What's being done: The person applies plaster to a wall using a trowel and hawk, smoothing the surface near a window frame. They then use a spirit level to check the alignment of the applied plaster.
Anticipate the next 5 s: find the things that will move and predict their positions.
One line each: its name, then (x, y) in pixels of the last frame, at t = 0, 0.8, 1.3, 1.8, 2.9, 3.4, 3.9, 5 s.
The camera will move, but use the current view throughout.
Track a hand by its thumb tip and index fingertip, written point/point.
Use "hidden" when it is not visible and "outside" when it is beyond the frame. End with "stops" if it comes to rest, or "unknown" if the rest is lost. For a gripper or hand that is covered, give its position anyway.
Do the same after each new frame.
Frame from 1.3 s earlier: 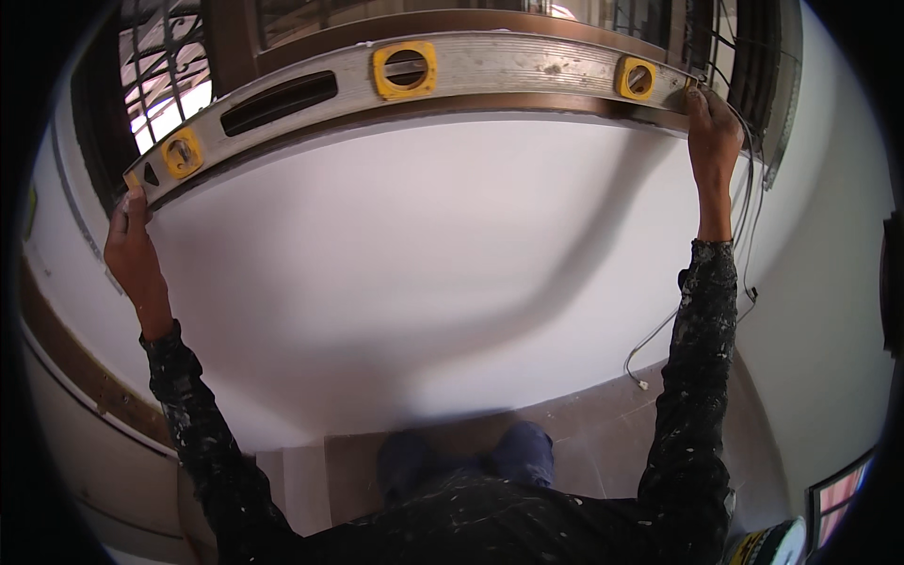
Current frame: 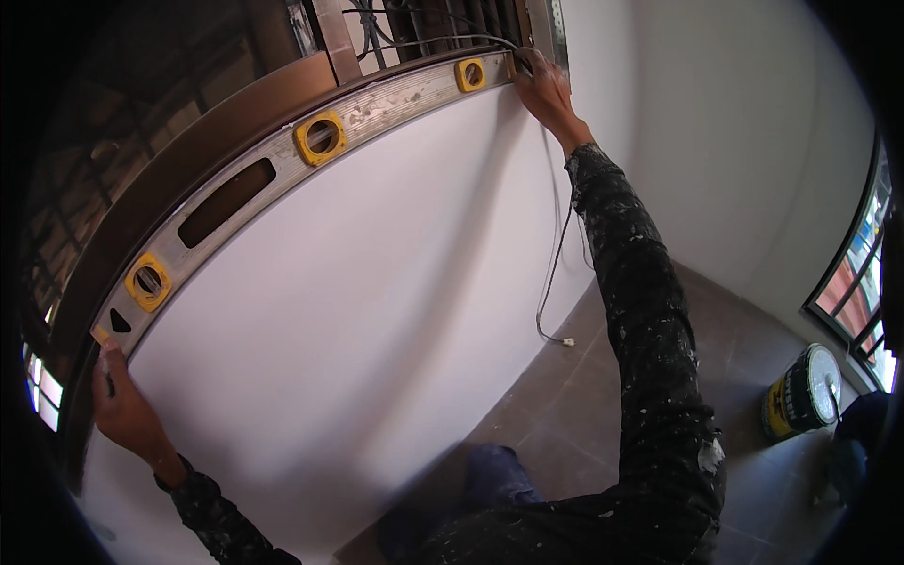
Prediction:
silver spirit level with yellow vials: (322, 137) (327, 135) (343, 125) (350, 118) (379, 103) (389, 94) (439, 73) (394, 94)
left hand: (113, 345)/(108, 346) (115, 349)/(107, 344) (117, 344)/(108, 342) (118, 348)/(110, 343) (111, 332)/(123, 355) (123, 319)/(125, 338) (106, 329)/(102, 331) (117, 316)/(120, 339)
right hand: (516, 66)/(521, 48) (520, 59)/(520, 51) (524, 63)/(516, 62) (530, 60)/(530, 63) (537, 60)/(541, 70) (542, 56)/(547, 68) (541, 58)/(544, 66) (542, 61)/(544, 61)

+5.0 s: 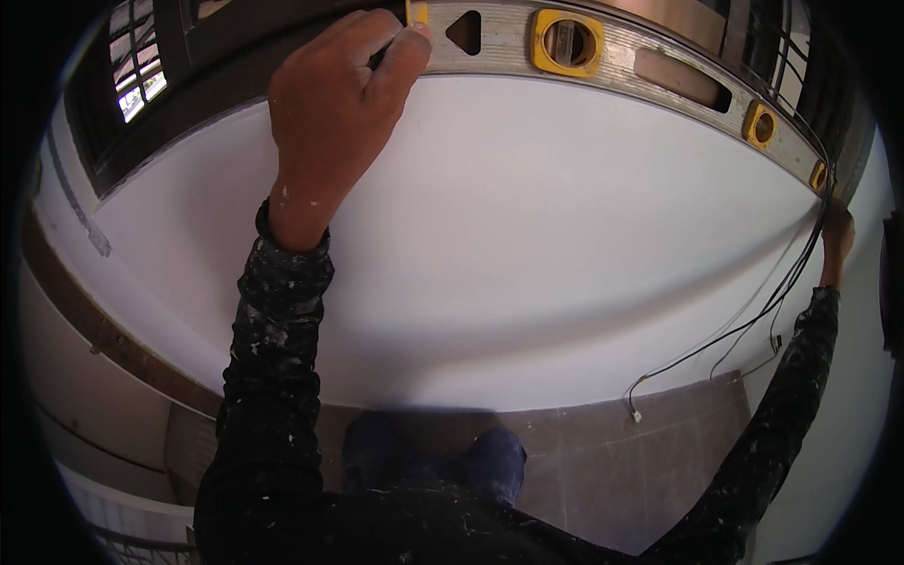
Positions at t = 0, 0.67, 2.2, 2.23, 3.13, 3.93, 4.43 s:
silver spirit level with yellow vials: (759, 126) (743, 123) (735, 109) stops
left hand: (420, 36)/(391, 61) (389, 42)/(379, 59) (337, 34)/(320, 68) (338, 33)/(321, 68) (352, 26)/(332, 64) stops

